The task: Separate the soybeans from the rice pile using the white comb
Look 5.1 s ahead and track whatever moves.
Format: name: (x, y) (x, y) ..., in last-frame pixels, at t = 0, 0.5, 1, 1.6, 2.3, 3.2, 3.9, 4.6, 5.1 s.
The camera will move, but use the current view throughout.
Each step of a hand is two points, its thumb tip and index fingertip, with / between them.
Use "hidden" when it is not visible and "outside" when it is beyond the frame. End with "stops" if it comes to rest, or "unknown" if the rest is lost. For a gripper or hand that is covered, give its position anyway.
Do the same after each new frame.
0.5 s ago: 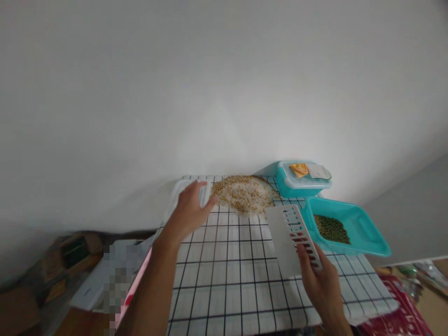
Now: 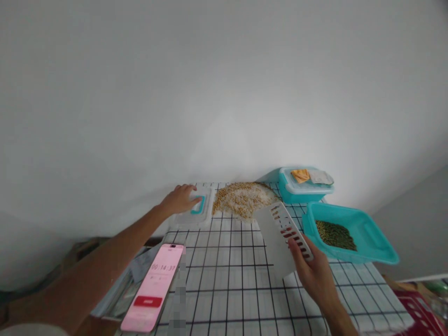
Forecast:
white slotted plastic comb: (282, 237) (270, 226) (274, 228) (269, 217) (260, 196) (248, 224) (248, 219) (248, 212) (249, 201)
left hand: (202, 198)/(198, 191) (202, 210)/(203, 198) (206, 213)/(205, 200) (206, 213)/(206, 200) (208, 210)/(210, 198) stops
right hand: (291, 240)/(286, 231) (278, 227)/(275, 221) (281, 227)/(280, 225) (277, 215)/(278, 211) (271, 206)/(270, 199) (260, 234)/(248, 225) (261, 229)/(248, 220) (262, 221)/(248, 213) (264, 210)/(250, 202)

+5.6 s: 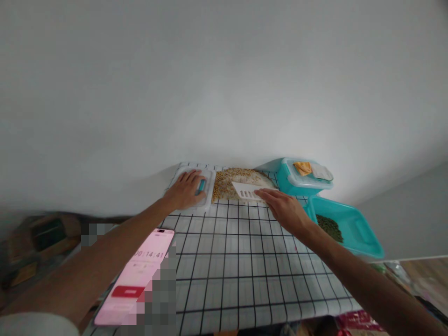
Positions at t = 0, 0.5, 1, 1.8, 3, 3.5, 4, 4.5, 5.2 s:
white slotted plastic comb: (253, 192) (263, 250) (257, 239) (248, 206) (245, 185) (246, 183) (248, 184) (246, 186) (263, 257)
right hand: (268, 202)/(255, 193) (283, 263)/(264, 251) (269, 255)/(253, 241) (261, 214)/(247, 206) (254, 185)/(250, 185) (255, 182)/(253, 182) (256, 183)/(254, 183) (255, 186)/(252, 186) (287, 275)/(269, 259)

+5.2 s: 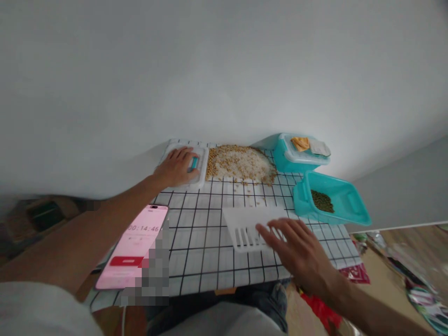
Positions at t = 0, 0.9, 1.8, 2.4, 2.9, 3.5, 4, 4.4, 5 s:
white slotted plastic comb: (256, 228) (260, 275) (254, 243) (253, 230) (261, 225) (250, 185) (248, 170) (249, 169) (250, 167)
left hand: (197, 170)/(198, 157) (196, 169)/(196, 156) (196, 169)/(197, 156) (196, 170)/(196, 157) (221, 184)/(226, 176) (239, 186)/(243, 182) (233, 169)/(232, 166) (229, 168)/(229, 164) (227, 167)/(228, 158)
right hand: (278, 242)/(261, 229) (279, 293)/(261, 277) (270, 257)/(254, 244) (268, 243)/(252, 231) (276, 238)/(260, 227) (266, 191)/(257, 183) (268, 169)/(264, 166) (270, 171)/(268, 166) (272, 170)/(268, 168)

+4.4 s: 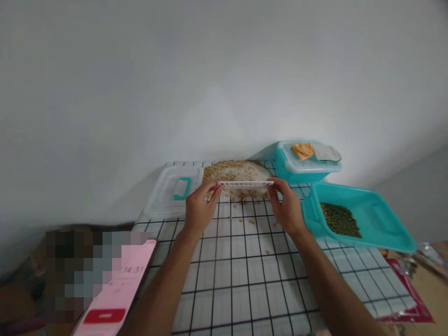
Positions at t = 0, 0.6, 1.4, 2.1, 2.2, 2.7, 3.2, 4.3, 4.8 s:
white slotted plastic comb: (245, 188) (246, 185) (246, 185) (247, 187) (247, 186) (245, 186) (240, 202) (246, 194) (246, 197)
small batch of soybeans: (245, 198) (247, 197) (247, 196) (247, 200) (247, 200) (246, 201) hidden (247, 205) (248, 207)
left hand: (222, 189)/(222, 184) (220, 188)/(221, 178) (221, 189)/(223, 179) (223, 191)/(223, 181) (223, 190)/(223, 181) (221, 190)/(221, 181) (211, 207)/(213, 200) (224, 194)/(226, 189) (224, 198)/(225, 193)
right hand: (269, 188)/(266, 182) (272, 187)/(267, 184) (271, 186)/(266, 183) (272, 187)/(268, 184) (271, 187)/(267, 184) (271, 187)/(267, 185) (272, 202)/(268, 201) (270, 194)/(267, 197) (272, 197)/(268, 199)

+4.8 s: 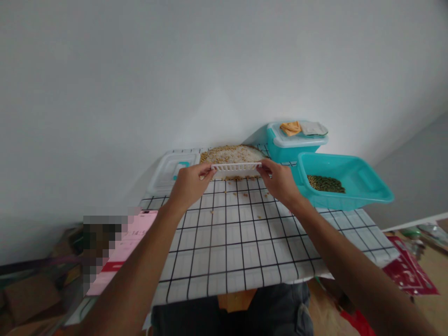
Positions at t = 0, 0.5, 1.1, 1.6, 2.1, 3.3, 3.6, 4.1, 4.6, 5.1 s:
white slotted plastic comb: (236, 170) (237, 171) (236, 174) (239, 174) (240, 176) (242, 178) (242, 179) (242, 182) (243, 186) (244, 188)
small batch of soybeans: (238, 178) (239, 178) (238, 181) (239, 182) (240, 182) (241, 183) (242, 183) (242, 185) (242, 190) (242, 193)
left hand: (216, 171)/(217, 167) (216, 172)/(217, 169) (216, 177)/(217, 173) (217, 178)/(218, 173) (218, 179)/(219, 174) (219, 182)/(222, 177) (219, 183)/(221, 178) (219, 187)/(221, 182) (219, 191)/(222, 185) (219, 194)/(222, 187)
right hand: (259, 168)/(257, 171) (260, 168)/(259, 172) (261, 171)/(257, 173) (264, 172)/(260, 173) (264, 173)/(260, 175) (265, 177)/(261, 177) (266, 179)/(260, 178) (267, 183)/(261, 182) (269, 187)/(262, 185) (271, 189)/(263, 186)

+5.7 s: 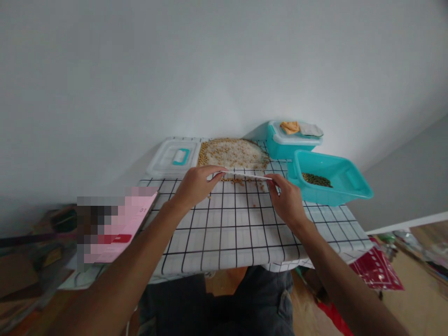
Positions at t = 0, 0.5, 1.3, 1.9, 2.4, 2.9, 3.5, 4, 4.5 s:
white slotted plastic comb: (246, 175) (242, 181) (223, 164) (224, 166) (225, 170) (192, 180) (173, 189) (184, 188) (199, 188)
left hand: (224, 175)/(228, 172) (220, 177)/(225, 174) (202, 164)/(204, 160) (204, 168)/(206, 164) (205, 175)/(206, 169) (176, 173)/(182, 163) (169, 175)/(179, 165) (187, 171)/(192, 165) (203, 169)/(207, 165)
right hand: (271, 182)/(264, 178) (268, 189)/(261, 183) (247, 167)/(241, 165) (249, 168)/(243, 167) (251, 173)/(244, 171) (218, 208)/(208, 194) (163, 225)/(160, 206) (175, 220)/(175, 205) (192, 218)/(193, 204)

